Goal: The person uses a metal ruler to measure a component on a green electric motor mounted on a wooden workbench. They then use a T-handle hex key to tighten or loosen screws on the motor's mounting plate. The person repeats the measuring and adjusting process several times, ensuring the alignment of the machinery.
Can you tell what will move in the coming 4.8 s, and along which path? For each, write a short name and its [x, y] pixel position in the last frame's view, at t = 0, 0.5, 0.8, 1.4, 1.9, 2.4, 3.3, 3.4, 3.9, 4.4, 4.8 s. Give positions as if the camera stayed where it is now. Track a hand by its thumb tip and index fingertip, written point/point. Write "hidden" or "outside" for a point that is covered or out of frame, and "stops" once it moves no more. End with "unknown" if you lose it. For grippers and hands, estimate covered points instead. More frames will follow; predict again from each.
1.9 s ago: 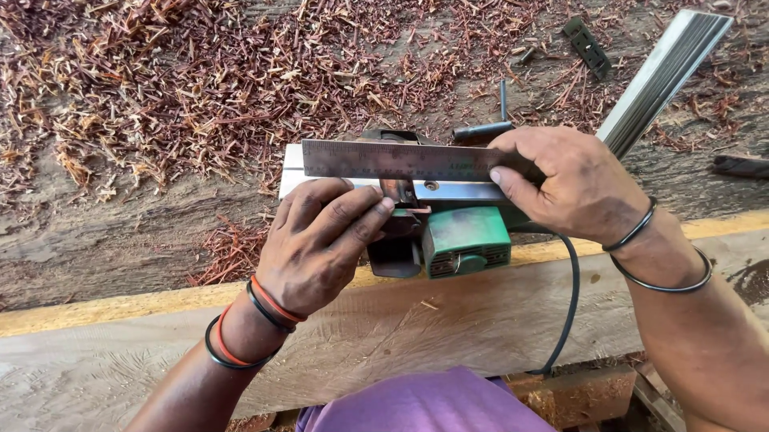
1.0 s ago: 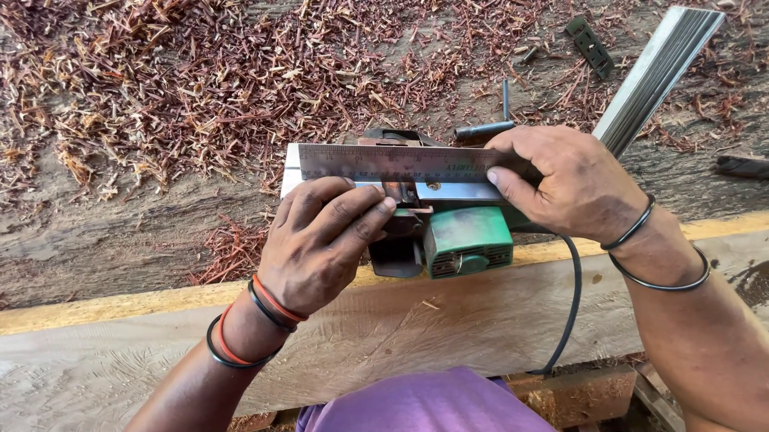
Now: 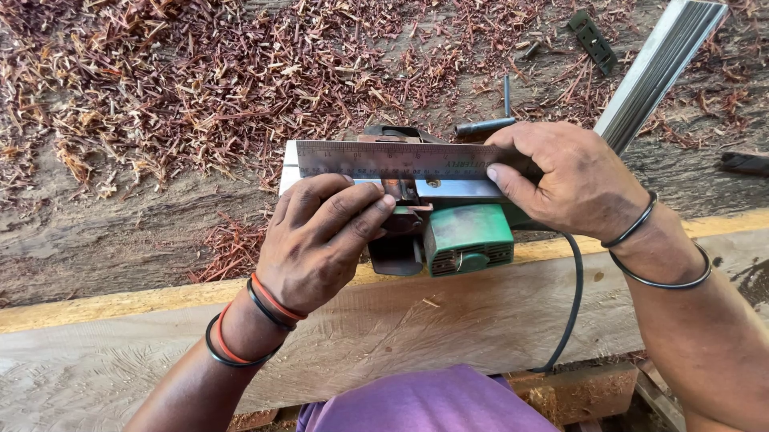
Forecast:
metal try square ruler: [459, 161] [459, 161] [459, 162] [459, 162] [459, 161] [458, 162] [459, 163] [460, 164] [462, 161] [656, 43] [641, 32]
left hand: [362, 229]/[390, 196] [363, 229]/[393, 196] [362, 229]/[392, 197] [365, 232]/[391, 198] [363, 234]/[391, 200] [361, 235]/[391, 199] [366, 229]/[391, 199] [365, 230]/[392, 199] [370, 228]/[392, 201] [362, 239]/[385, 210] [357, 238]/[416, 204]
right hand: [493, 175]/[488, 150] [492, 174]/[487, 151] [492, 174]/[488, 149] [493, 175]/[491, 151] [492, 174]/[489, 151] [491, 175]/[488, 151] [493, 176]/[482, 152] [493, 177]/[483, 153] [493, 176]/[490, 151] [645, 77]/[654, 70] [502, 110]/[532, 110]

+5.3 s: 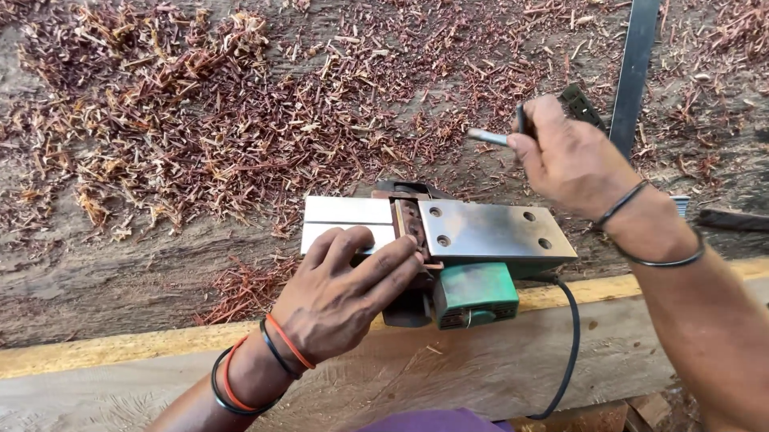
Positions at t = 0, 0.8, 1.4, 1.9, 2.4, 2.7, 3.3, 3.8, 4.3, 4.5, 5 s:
T-handle socket wrench: [505, 140] [437, 186] [439, 183] [439, 186] [437, 188] [433, 187] [434, 187] [433, 187] [441, 181] [452, 221] [447, 233]
right hand: [517, 140]/[526, 126] [461, 181]/[438, 173] [448, 172]/[445, 173] [447, 175]/[444, 174] [448, 178]/[438, 175] [453, 180]/[438, 164] [437, 173]/[439, 167] [435, 169]/[438, 161] [458, 177]/[449, 166] [476, 216]/[458, 207] [470, 233]/[448, 221]

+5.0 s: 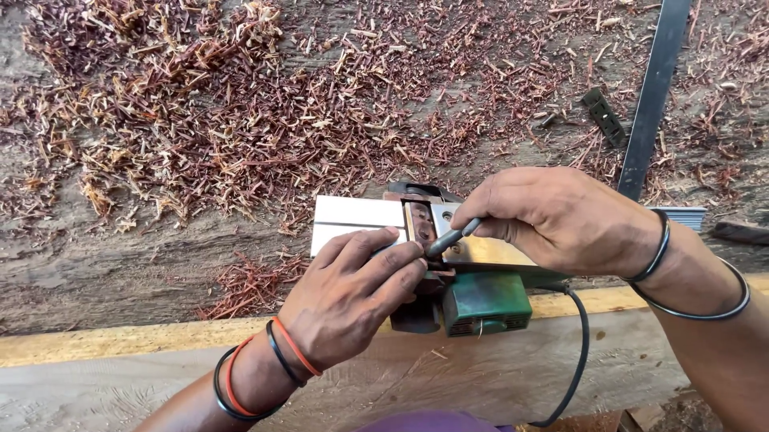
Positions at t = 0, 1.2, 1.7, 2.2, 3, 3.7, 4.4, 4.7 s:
T-handle socket wrench: [457, 235] [459, 230] [458, 227] [445, 211] [449, 215] [455, 213] [444, 219] [450, 213]
right hand: [480, 235]/[458, 222] [459, 208]/[479, 220] [458, 206]/[477, 217] [461, 208]/[455, 192] [441, 204]/[423, 147] [452, 235]/[453, 185] [427, 206]/[475, 205] [431, 240]/[458, 203]

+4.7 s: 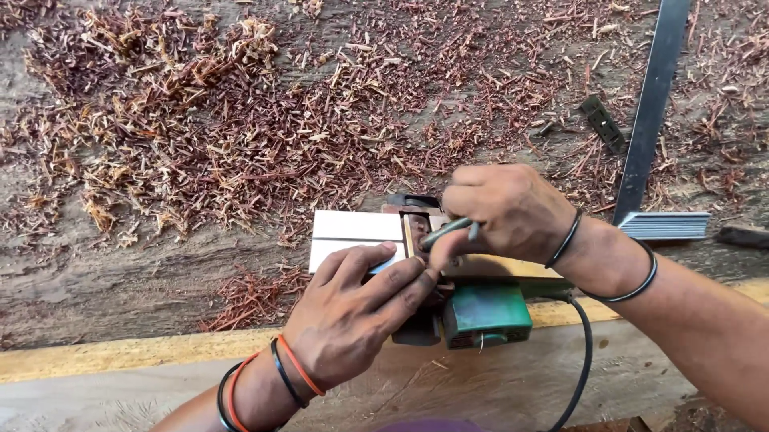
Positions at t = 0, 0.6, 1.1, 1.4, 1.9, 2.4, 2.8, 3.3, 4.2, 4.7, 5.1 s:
T-handle socket wrench: [452, 227] [452, 232] [448, 231] [442, 234] [449, 227] [441, 232] [437, 233] [444, 229] [437, 234] stops
right hand: [433, 253]/[459, 216] [443, 200]/[458, 221] [438, 189]/[446, 220] [433, 182]/[447, 213] [443, 197]/[468, 206] [486, 228]/[444, 225] [488, 232]/[441, 235] [462, 236]/[439, 214] [422, 205]/[430, 205] stops

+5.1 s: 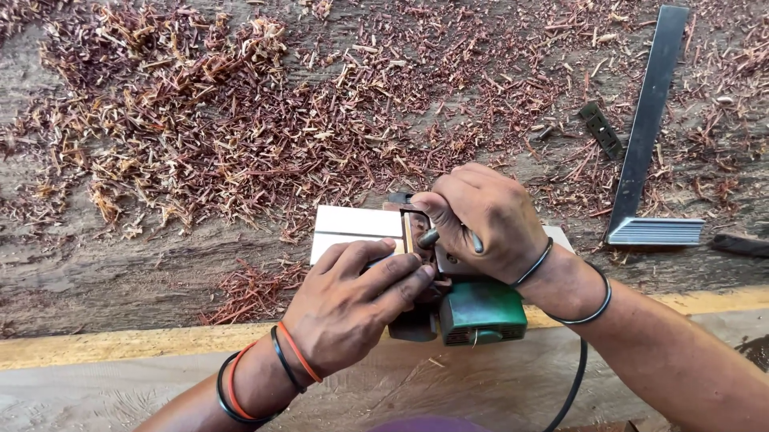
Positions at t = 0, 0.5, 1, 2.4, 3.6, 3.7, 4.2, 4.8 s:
metal try square ruler: [642, 134] [642, 134] [647, 143] [523, 188] [488, 208] stops
T-handle socket wrench: [439, 233] [539, 203] [530, 165] stops
left hand: [393, 305]/[428, 269] [389, 301]/[427, 273] [406, 302]/[407, 274] [386, 309]/[416, 273] [389, 297]/[420, 263] stops
right hand: [420, 199]/[436, 203] [517, 162]/[541, 177] [612, 175]/[648, 167] [545, 207]/[533, 190] [505, 217]/[497, 190] stops

